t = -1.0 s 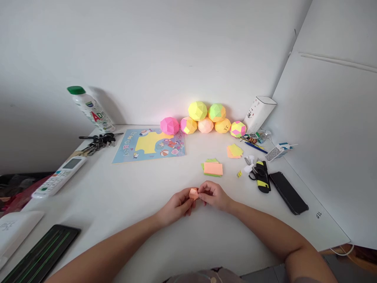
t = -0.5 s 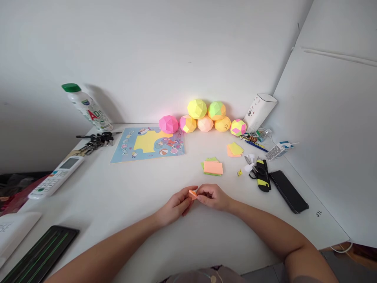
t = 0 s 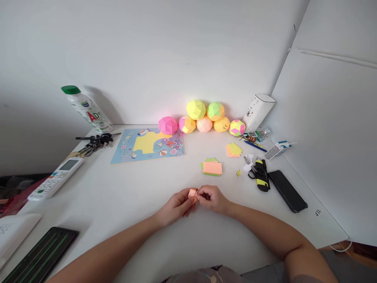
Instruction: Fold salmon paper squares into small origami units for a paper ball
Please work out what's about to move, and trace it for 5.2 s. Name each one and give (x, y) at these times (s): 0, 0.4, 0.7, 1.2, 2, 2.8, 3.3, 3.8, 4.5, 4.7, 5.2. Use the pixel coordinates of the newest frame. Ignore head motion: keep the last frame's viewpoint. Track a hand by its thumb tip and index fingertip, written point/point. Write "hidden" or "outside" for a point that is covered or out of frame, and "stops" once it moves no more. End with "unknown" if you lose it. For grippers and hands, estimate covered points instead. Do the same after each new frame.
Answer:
left hand: (196, 196)/(199, 199) (194, 196)/(196, 201) (193, 194)/(195, 200) (194, 196)/(196, 200) (196, 198)/(197, 199) (195, 198)/(193, 204) (196, 200)/(189, 206) (193, 204)/(186, 207) (191, 202)/(185, 206) (190, 203)/(185, 206) (196, 199)/(194, 202)

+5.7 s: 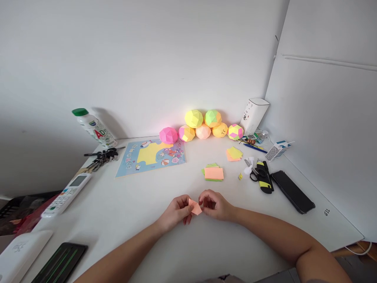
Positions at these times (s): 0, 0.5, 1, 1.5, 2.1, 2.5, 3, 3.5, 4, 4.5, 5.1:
salmon folded origami unit: (195, 207) (197, 205) (197, 202) (198, 201) (200, 204) (196, 201) (197, 201) (198, 198) (199, 197) (198, 196) (189, 175)
left hand: (196, 204)/(190, 210) (198, 203)/(199, 204) (197, 204)/(203, 201) (197, 205)/(202, 198) (197, 208)/(200, 196) (195, 204)/(198, 196) (193, 196)/(198, 194) (192, 196)/(196, 198) (194, 196)/(193, 201) (191, 194)/(192, 198) (205, 227)/(206, 198)
right hand: (203, 211)/(200, 205) (201, 208)/(197, 211) (200, 208)/(199, 211) (201, 203)/(205, 201) (202, 209)/(204, 208) (205, 204)/(202, 198) (203, 200)/(199, 202) (203, 198)/(199, 200) (204, 194)/(203, 196) (204, 194)/(202, 197) (192, 172)/(190, 174)

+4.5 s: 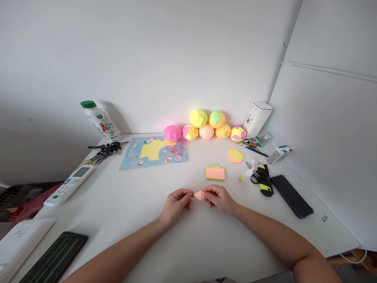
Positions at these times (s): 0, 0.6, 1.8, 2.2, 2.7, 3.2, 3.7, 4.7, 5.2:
salmon folded origami unit: (199, 195) (191, 174) (188, 167) stops
left hand: (192, 193)/(193, 196) (204, 226)/(206, 197) (203, 225)/(206, 198) unknown
right hand: (205, 193)/(202, 196) (194, 172)/(192, 173) (212, 179)/(210, 176) stops

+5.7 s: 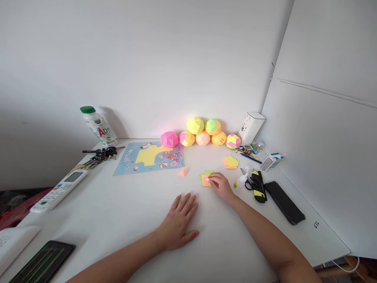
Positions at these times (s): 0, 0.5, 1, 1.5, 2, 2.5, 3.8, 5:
salmon paper sheet: (208, 180) (208, 180) (208, 180) (208, 180) (208, 180) (210, 181) (192, 200) (191, 203)
right hand: (211, 180)/(207, 182) (210, 180)/(209, 185) (207, 185)/(206, 181) (207, 185)/(206, 182) (209, 183)/(207, 184) (211, 188)/(207, 189) (195, 204)/(197, 208) (193, 204)/(198, 208)

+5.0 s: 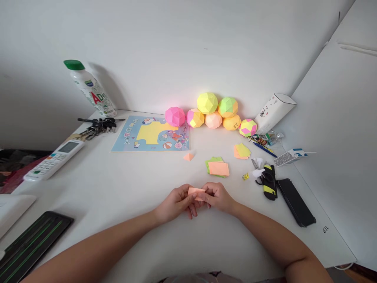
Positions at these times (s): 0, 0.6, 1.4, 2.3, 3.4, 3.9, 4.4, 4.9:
left hand: (198, 192)/(197, 198) (197, 192)/(196, 200) (198, 193)/(196, 202) (198, 194)/(193, 203) (199, 194)/(195, 203) (199, 194)/(196, 204) stops

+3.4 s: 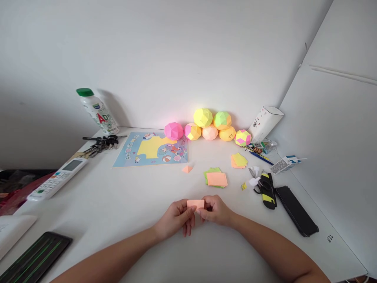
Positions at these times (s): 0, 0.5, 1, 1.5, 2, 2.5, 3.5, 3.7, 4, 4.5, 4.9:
right hand: (198, 212)/(203, 213) (199, 213)/(204, 215) (199, 213)/(203, 214) (199, 213)/(198, 213) (199, 215)/(198, 214) (203, 213)/(201, 210) (199, 203)/(202, 208) (199, 203)/(201, 208) (199, 204)/(201, 209) (199, 211)/(199, 211) (204, 207)/(204, 206)

